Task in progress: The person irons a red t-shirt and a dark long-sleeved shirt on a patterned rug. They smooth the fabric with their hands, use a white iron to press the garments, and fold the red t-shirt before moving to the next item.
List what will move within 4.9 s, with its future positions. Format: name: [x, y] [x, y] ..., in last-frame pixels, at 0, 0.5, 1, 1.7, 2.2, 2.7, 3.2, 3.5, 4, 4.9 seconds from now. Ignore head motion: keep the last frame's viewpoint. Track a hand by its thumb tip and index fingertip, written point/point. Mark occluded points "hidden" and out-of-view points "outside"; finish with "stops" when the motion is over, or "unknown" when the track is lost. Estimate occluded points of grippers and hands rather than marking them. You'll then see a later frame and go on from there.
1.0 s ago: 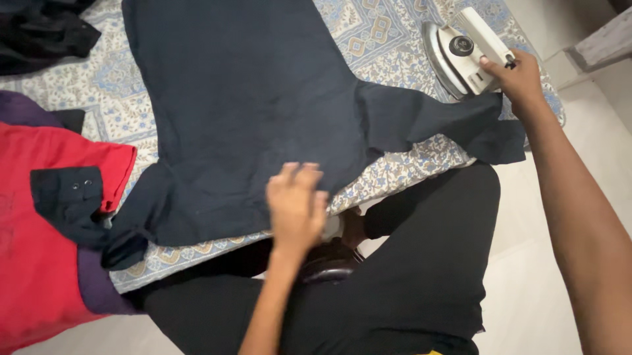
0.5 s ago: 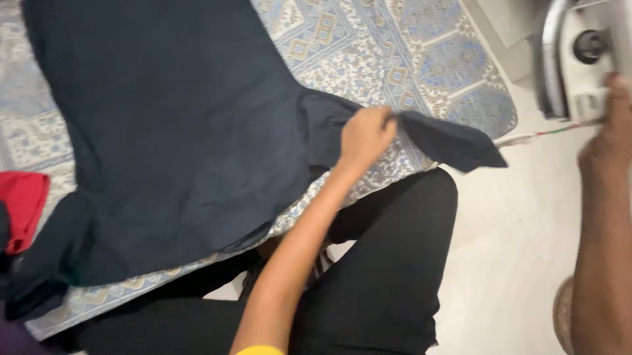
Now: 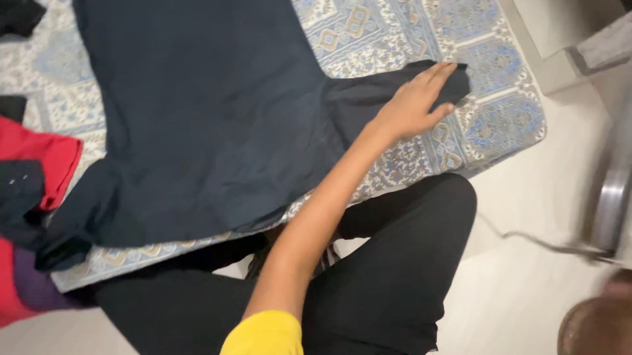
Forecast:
white clothes iron: [612, 187] [283, 173] [289, 138] [239, 147] [276, 118] [275, 97] [304, 78] [299, 53] [291, 71] [293, 56]
dark long-sleeved shirt: [207, 108] [220, 102] stops
left hand: [448, 97]/[445, 68] [222, 194]/[199, 168] [201, 201]/[174, 176] [177, 169]/[151, 145] [198, 144]/[174, 121] [194, 124]/[169, 100] [206, 106]/[180, 81] [228, 89]/[209, 62] [241, 103]/[228, 71] [262, 91]/[254, 59]
right hand: [589, 193]/[601, 181] [306, 191]/[315, 177] [299, 155]/[310, 155] [254, 159]/[264, 157] [288, 130]/[298, 127] [286, 113]/[296, 112] [306, 84]/[331, 42] [305, 41]/[303, 2] [298, 64]/[292, 25] [298, 46]/[292, 4]

